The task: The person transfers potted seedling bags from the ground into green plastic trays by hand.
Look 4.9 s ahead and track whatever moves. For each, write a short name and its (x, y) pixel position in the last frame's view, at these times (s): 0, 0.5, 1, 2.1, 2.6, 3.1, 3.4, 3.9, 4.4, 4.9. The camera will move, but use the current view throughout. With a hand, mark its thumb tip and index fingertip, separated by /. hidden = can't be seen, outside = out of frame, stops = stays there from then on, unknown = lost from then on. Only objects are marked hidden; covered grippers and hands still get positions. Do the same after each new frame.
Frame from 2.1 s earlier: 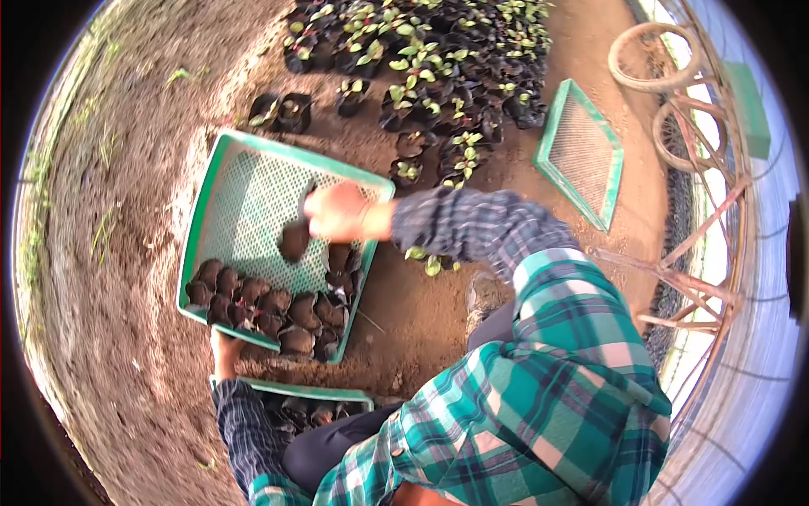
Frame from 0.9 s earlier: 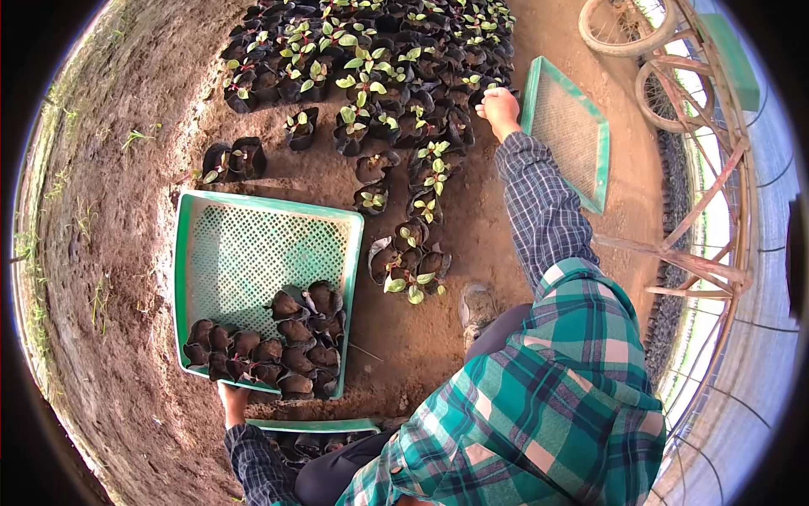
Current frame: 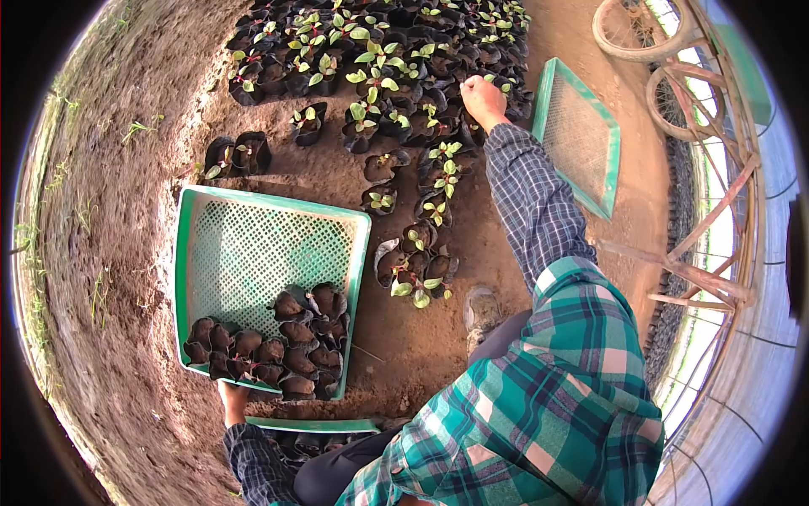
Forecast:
black soil-filled seedling bag: (463, 101) (454, 83) (278, 135) (255, 305) stops
right hand: (459, 87)/(466, 87) (474, 86)/(481, 92) (291, 126)/(312, 126) (455, 126)/(466, 138) (454, 116)/(459, 122) (347, 85)/(348, 93) (355, 101)/(362, 99) (343, 84)/(351, 85) (342, 96)/(347, 95) (439, 73)/(439, 75)

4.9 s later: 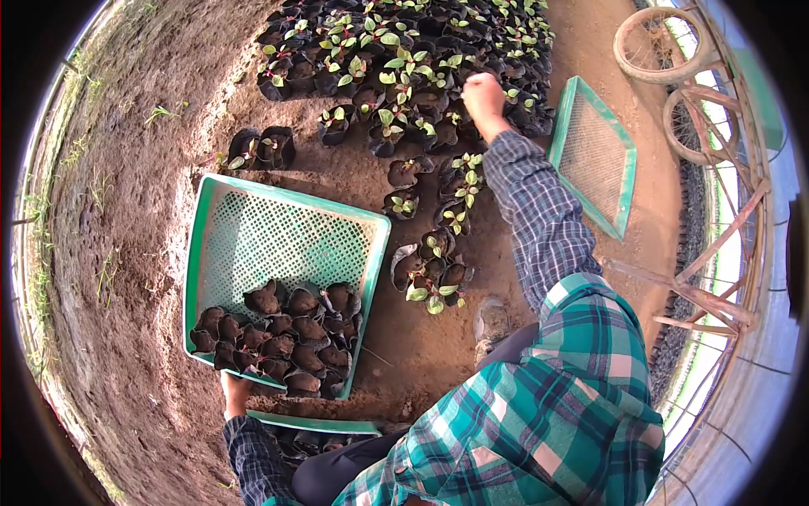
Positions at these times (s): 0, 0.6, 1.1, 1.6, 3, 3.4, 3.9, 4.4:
black soil-filled seedling bag: (442, 134) (442, 134) (453, 134) (258, 214) (253, 270) stops
right hand: (467, 84)/(466, 86) (461, 140)/(465, 138) (462, 130)/(473, 126) (258, 197)/(262, 189) (448, 95)/(450, 97) (508, 94)/(509, 97) (475, 72)/(490, 85) (479, 80)/(484, 84)

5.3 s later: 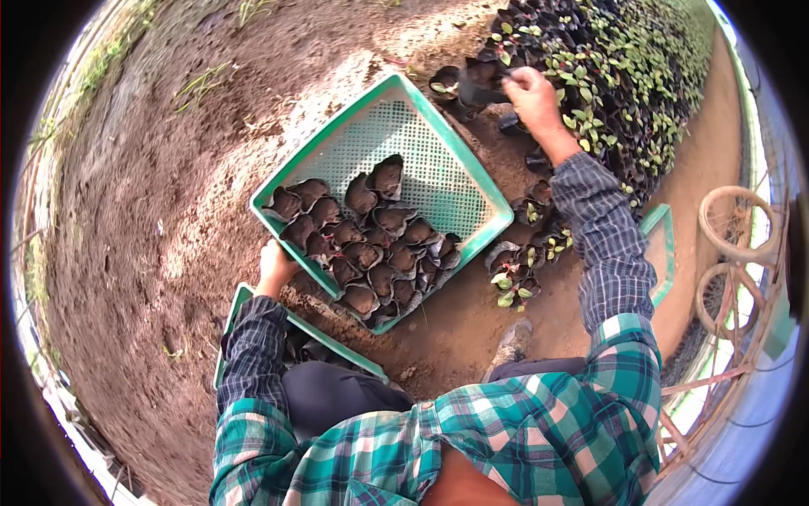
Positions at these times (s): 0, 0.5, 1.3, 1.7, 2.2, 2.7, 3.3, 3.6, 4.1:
black soil-filled seedling bag: (480, 83) (360, 165) (358, 156) stops
black soil-filled seedling bags: hidden hidden hidden (581, 157) (585, 158) (606, 153) (616, 166) stops
left hand: (305, 262)/(282, 246) (309, 264)/(283, 244) (301, 267)/(284, 279) (342, 298)/(347, 293) (336, 288)/(344, 280) (338, 278)/(345, 273) (337, 277)/(344, 274) (332, 285)/(338, 281) (319, 290)/(324, 286)
right hand: (503, 80)/(508, 80) (352, 178)/(360, 171) (600, 168)/(597, 163) (589, 167)/(585, 164) (587, 168)/(583, 165) (617, 155)/(613, 156) (618, 178)/(619, 179) (623, 167)/(631, 167) (626, 169)/(628, 163)

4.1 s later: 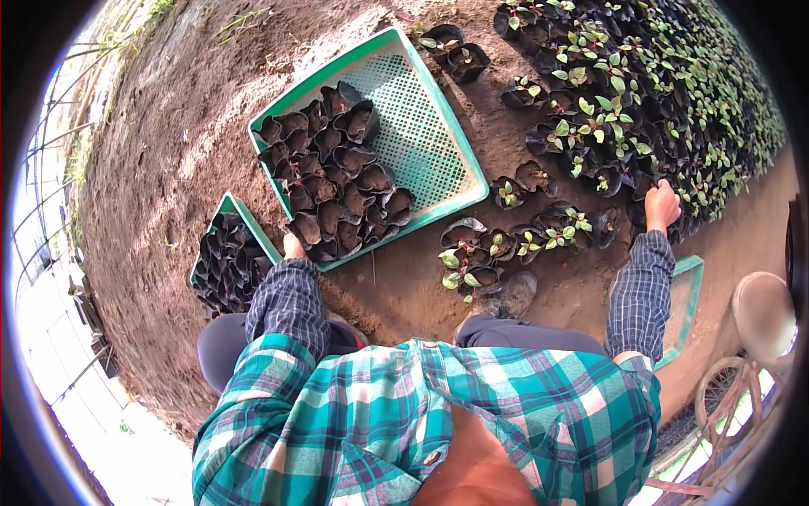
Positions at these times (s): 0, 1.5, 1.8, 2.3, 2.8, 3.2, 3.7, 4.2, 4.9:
black soil-filled seedling bags: (650, 186) (296, 99) (308, 92) stops
pair of black seedling bags: hidden hidden hidden (550, 48) (521, 29) (422, 152) (444, 189) stops
black soil-filled seedling bag: hidden hidden hidden hidden hidden hidden hidden (641, 132) (467, 76)
left hand: (299, 221)/(306, 220) (299, 219)/(309, 210) (300, 217)/(309, 211) (299, 224)/(307, 233) (299, 225)/(306, 236) (303, 208)/(311, 216) (314, 235)/(307, 226) (317, 271)/(311, 238) (304, 232)/(313, 228)
right hand: (655, 187)/(659, 182) (303, 89)/(310, 86) (455, 6)/(455, 11) (544, 29)/(555, 34) (546, 12)/(550, 13) (448, 147)/(454, 145) (523, 137)/(531, 145) (648, 134)/(647, 134) (499, 68)/(507, 63)

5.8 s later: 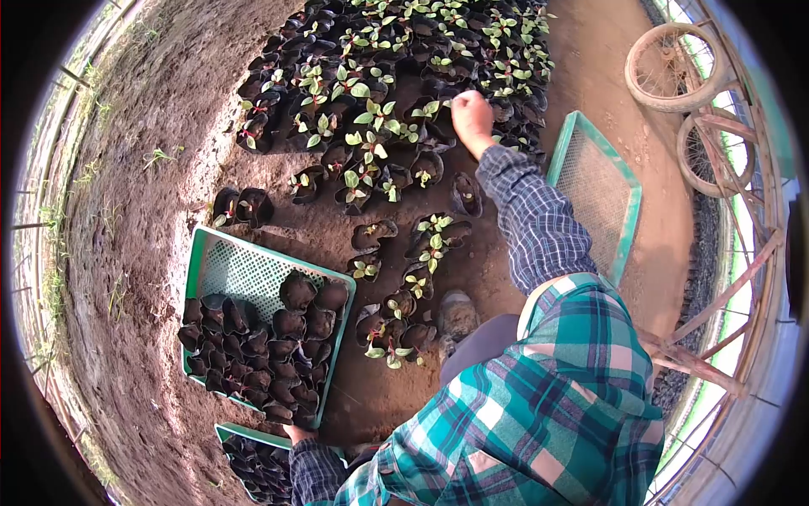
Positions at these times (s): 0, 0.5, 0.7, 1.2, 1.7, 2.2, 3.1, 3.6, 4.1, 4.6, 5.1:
black soil-filled seedling bag: hidden (505, 104) (495, 104) (483, 98) (228, 242) (267, 287) stops
black soil-filled seedling bag: hidden hidden hidden hidden hidden (352, 112) (353, 110) (213, 218) (232, 278) (241, 260) (243, 257)
right hand: (460, 96)/(459, 100) (496, 97)/(504, 110) (488, 99)/(497, 109) (486, 87)/(495, 92) (238, 224)/(244, 217) (260, 241)/(267, 237) (356, 104)/(361, 99) (223, 190)/(221, 182) (232, 276)/(234, 271) (242, 291)/(241, 283) (243, 287)/(242, 279)

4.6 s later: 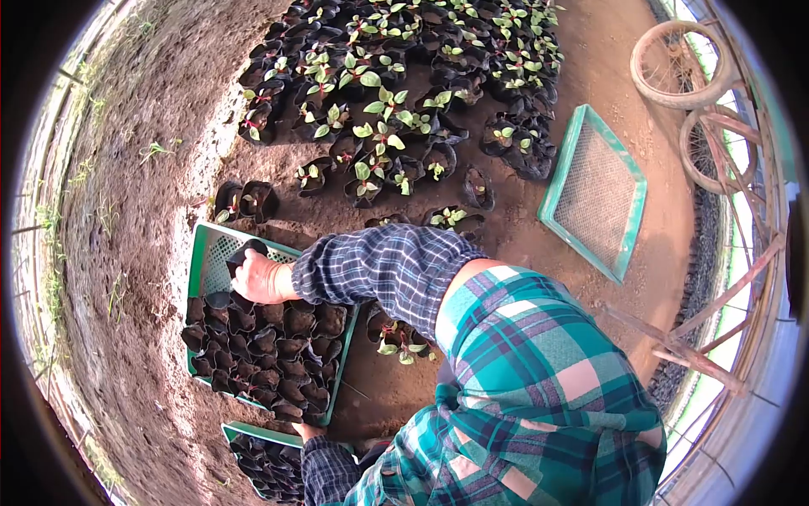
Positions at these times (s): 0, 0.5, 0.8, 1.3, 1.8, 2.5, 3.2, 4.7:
pair of black seedling bags: hidden hidden hidden (528, 152) (531, 113) (250, 182) (210, 270) (215, 261)
left hand: (294, 403)/(297, 394) (297, 405)/(298, 396) (301, 408)/(299, 399) (297, 406)/(301, 395) (286, 409)/(294, 400) (288, 405)/(298, 399) (292, 405)/(302, 403) (194, 406)/(201, 406)
right hand: (249, 290)/(247, 281) (249, 286)/(248, 277) (249, 258)/(252, 247) (529, 106)/(541, 95) (533, 104)/(536, 101) (254, 166)/(245, 161) (207, 277)/(206, 278) (522, 169)/(535, 170)

